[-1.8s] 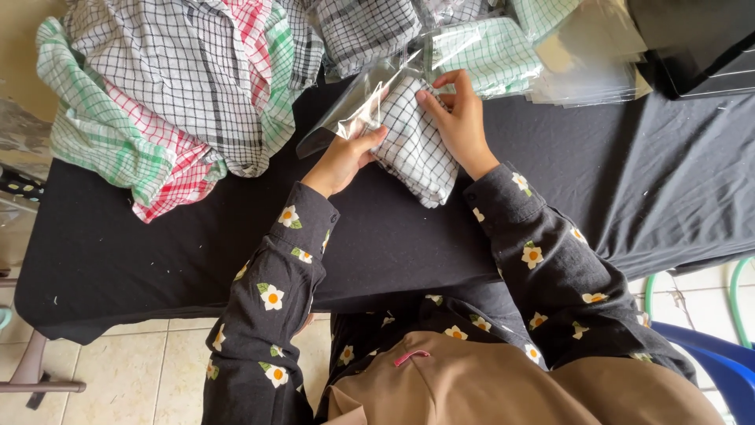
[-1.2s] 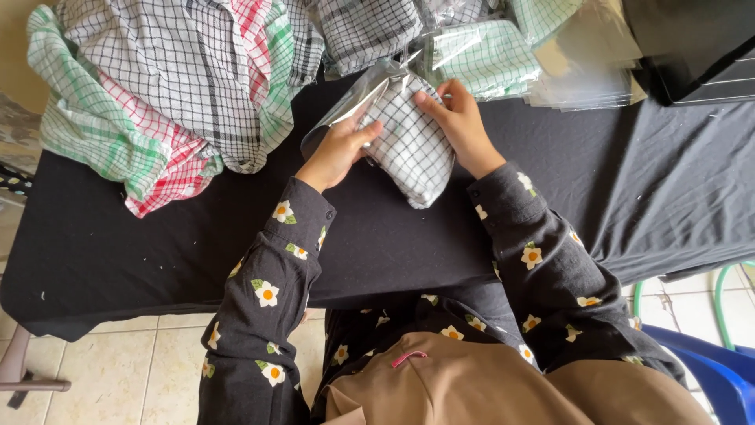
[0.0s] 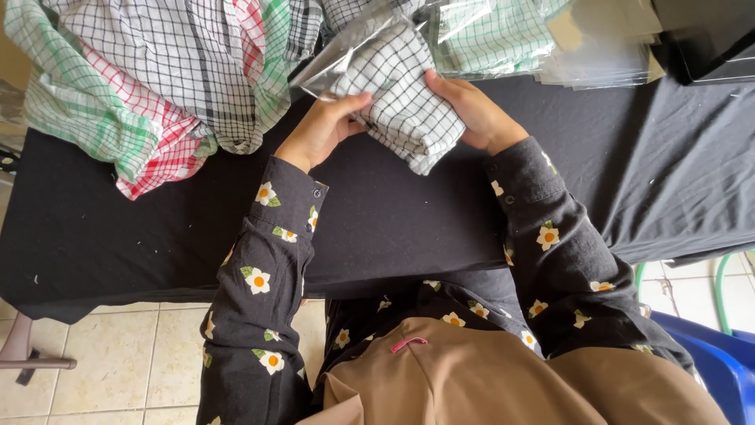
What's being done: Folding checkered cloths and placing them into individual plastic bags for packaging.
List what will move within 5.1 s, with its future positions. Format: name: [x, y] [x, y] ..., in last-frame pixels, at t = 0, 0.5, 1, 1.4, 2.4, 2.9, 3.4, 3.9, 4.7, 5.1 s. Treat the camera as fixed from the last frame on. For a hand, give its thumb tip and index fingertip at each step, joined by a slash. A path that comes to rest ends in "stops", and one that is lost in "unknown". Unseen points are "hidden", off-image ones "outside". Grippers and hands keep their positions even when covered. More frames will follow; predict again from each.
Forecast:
folded black-and-white checkered cloth: [401, 98] [401, 105] [411, 134] [417, 130] [415, 105] [410, 125] [377, 61] [391, 66] [396, 70] [397, 72]
clear plastic bag: [357, 57] [351, 75] [369, 92] [373, 96] [388, 62] [377, 70] [315, 35] [343, 39] [343, 47] [325, 45]
left hand: [370, 99]/[381, 97] [372, 109]/[379, 80] [386, 129]/[383, 78] [413, 138]/[403, 83] [384, 95]/[401, 87] [401, 108]/[396, 92] [339, 70]/[330, 59] [361, 78]/[361, 58] [360, 77]/[327, 22] [349, 71]/[290, 17]
right hand: [426, 77]/[408, 95] [421, 77]/[417, 89] [404, 91]/[407, 111] [406, 85]/[415, 116] [437, 71]/[419, 79] [410, 77]/[405, 96] [477, 51]/[413, 70] [409, 104]/[405, 75] [424, 88]/[399, 74] [427, 82]/[398, 70]

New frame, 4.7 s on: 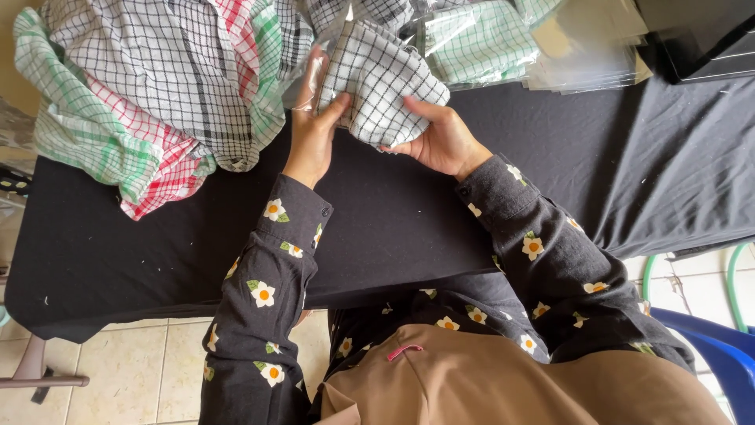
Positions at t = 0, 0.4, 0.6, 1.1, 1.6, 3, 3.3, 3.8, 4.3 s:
clear plastic bag: [327, 65] [309, 64] [324, 52] [320, 54] [325, 59] [319, 60] [324, 61] [307, 58] [303, 61]
left hand: [344, 93]/[311, 43] [332, 89]/[275, 39] [339, 91]/[314, 48] [321, 81]/[331, 58] [359, 98]/[332, 57] [345, 90]/[320, 45] [363, 101]/[344, 64] [354, 93]/[337, 108] [354, 95]/[330, 49]
right hand: [407, 101]/[384, 88] [410, 95]/[382, 85] [415, 91]/[376, 86] [389, 116]/[387, 88] [390, 121]/[390, 86] [385, 133]/[379, 90] [398, 123]/[386, 92] [384, 119]/[388, 74] [380, 122]/[375, 82]

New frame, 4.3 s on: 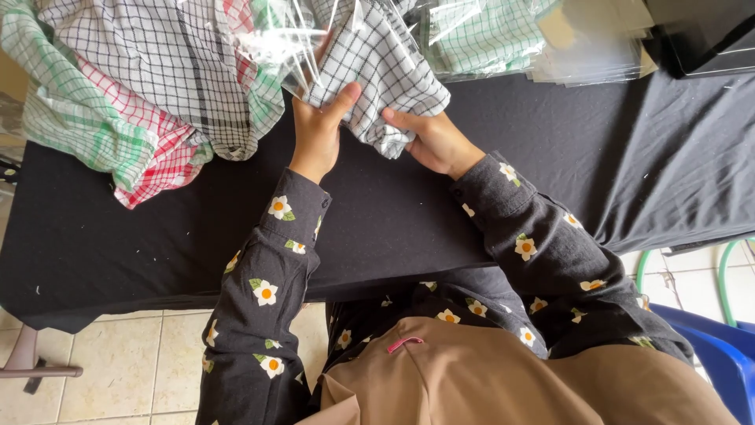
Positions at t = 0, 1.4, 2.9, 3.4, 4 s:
folded black-and-white checkered cloth: [377, 76] [352, 88] [382, 102] [393, 93] [411, 86]
clear plastic bag: [304, 47] [346, 54] [362, 90] [383, 93] [407, 93]
left hand: [357, 84]/[332, 35] [321, 77]/[345, 71] [422, 119]/[428, 71] [447, 152]/[455, 99] [438, 150]/[451, 95]
right hand: [383, 112]/[378, 72] [376, 127]/[357, 91] [473, 98]/[445, 93] [494, 152]/[472, 145] [493, 171]/[476, 160]

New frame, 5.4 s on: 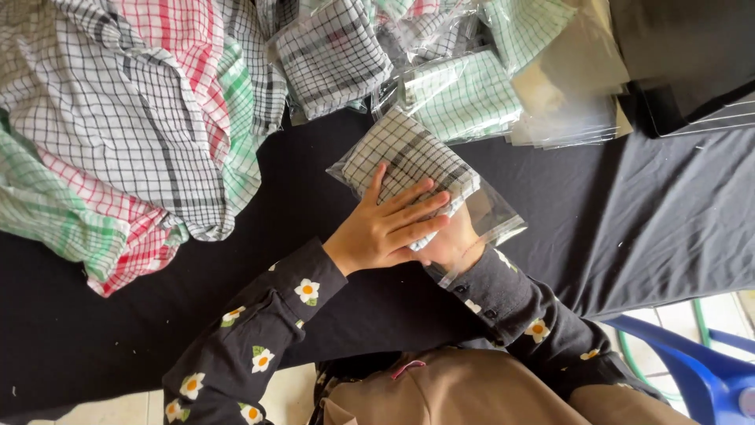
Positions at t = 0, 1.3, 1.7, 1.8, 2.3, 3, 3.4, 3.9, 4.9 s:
folded black-and-white checkered cloth: [407, 175] [418, 137] hidden hidden hidden hidden hidden hidden hidden
clear plastic bag: [422, 189] [418, 128] hidden hidden hidden hidden hidden hidden hidden
black-and-white checkered cloth: [124, 124] [124, 124] [124, 124] [124, 124] [108, 117] [211, 141] [359, 191] [407, 167] [370, 193]
left hand: [435, 261]/[452, 220] [310, 151]/[318, 113] [326, 153]/[299, 126] [292, 144]/[258, 119] [222, 123]/[194, 116] [389, 175]/[402, 161] [414, 290]/[454, 265] [294, 174]/[312, 173] [168, 147]/[163, 135]
right hand: [434, 154]/[425, 135] [445, 152]/[440, 132] outside outside [423, 127]/[428, 99] [403, 125]/[385, 133] [437, 117]/[443, 90] unknown

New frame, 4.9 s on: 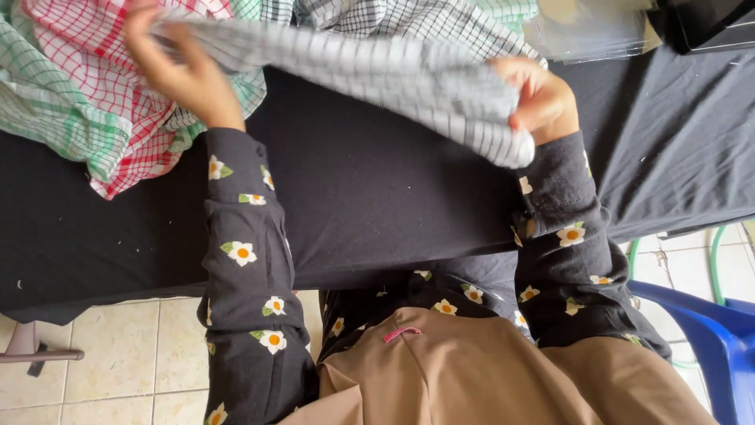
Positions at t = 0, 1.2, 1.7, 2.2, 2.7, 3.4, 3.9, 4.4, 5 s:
black-and-white checkered cloth: [377, 68] [402, 104] [402, 97] [372, 101] [377, 133] [391, 158] [396, 153] [384, 153] [376, 138]
left hand: [173, 32]/[167, 8] [291, 137]/[271, 141] [312, 68]/[321, 66] [286, 136]/[276, 107] [250, 211]/[240, 224] [248, 199]/[254, 212] [282, 136]/[275, 110] [251, 101]/[246, 86] [275, 129]/[252, 113]
right hand: [505, 131]/[467, 99] [508, 62]/[509, 34] [502, 58]/[510, 39] [478, 94]/[506, 99] [527, 142]/[528, 156] [542, 175]/[558, 168] [486, 88]/[503, 47] [468, 95]/[474, 52] [477, 98]/[481, 78]

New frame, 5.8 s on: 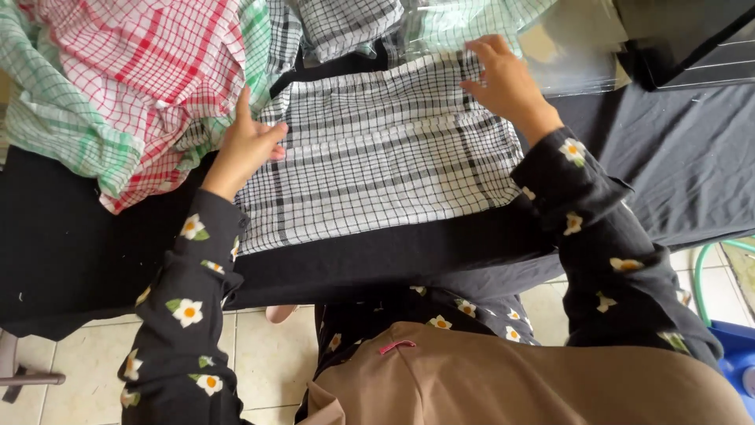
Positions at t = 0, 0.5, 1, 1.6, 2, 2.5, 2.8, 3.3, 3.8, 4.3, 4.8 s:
black-and-white checkered cloth: [377, 153] [365, 155] [358, 154] [368, 184] [376, 184] [383, 183] [383, 182] [383, 182] [389, 184] stops
bagged green checkered cloth: [458, 24] [458, 24] [464, 38] [484, 79] [484, 79] [484, 79] [484, 79] [491, 37] [468, 47] stops
left hand: [282, 120]/[245, 86] [225, 118]/[217, 120] [229, 125]/[217, 122] [255, 213]/[248, 188] [254, 231]/[255, 207] [331, 211]/[306, 179] [305, 214]/[271, 186] [305, 217]/[272, 182] [304, 216]/[271, 182] [305, 223]/[280, 193] [265, 246]/[258, 253]
right hand: [465, 87]/[469, 52] [510, 73]/[501, 61] [428, 92]/[416, 58] [496, 168]/[496, 166] [523, 179]/[542, 189] [439, 189]/[439, 156] [496, 170]/[512, 158] [495, 64]/[503, 38] [507, 121]/[515, 131] [513, 118]/[520, 125] [530, 168]/[529, 122]

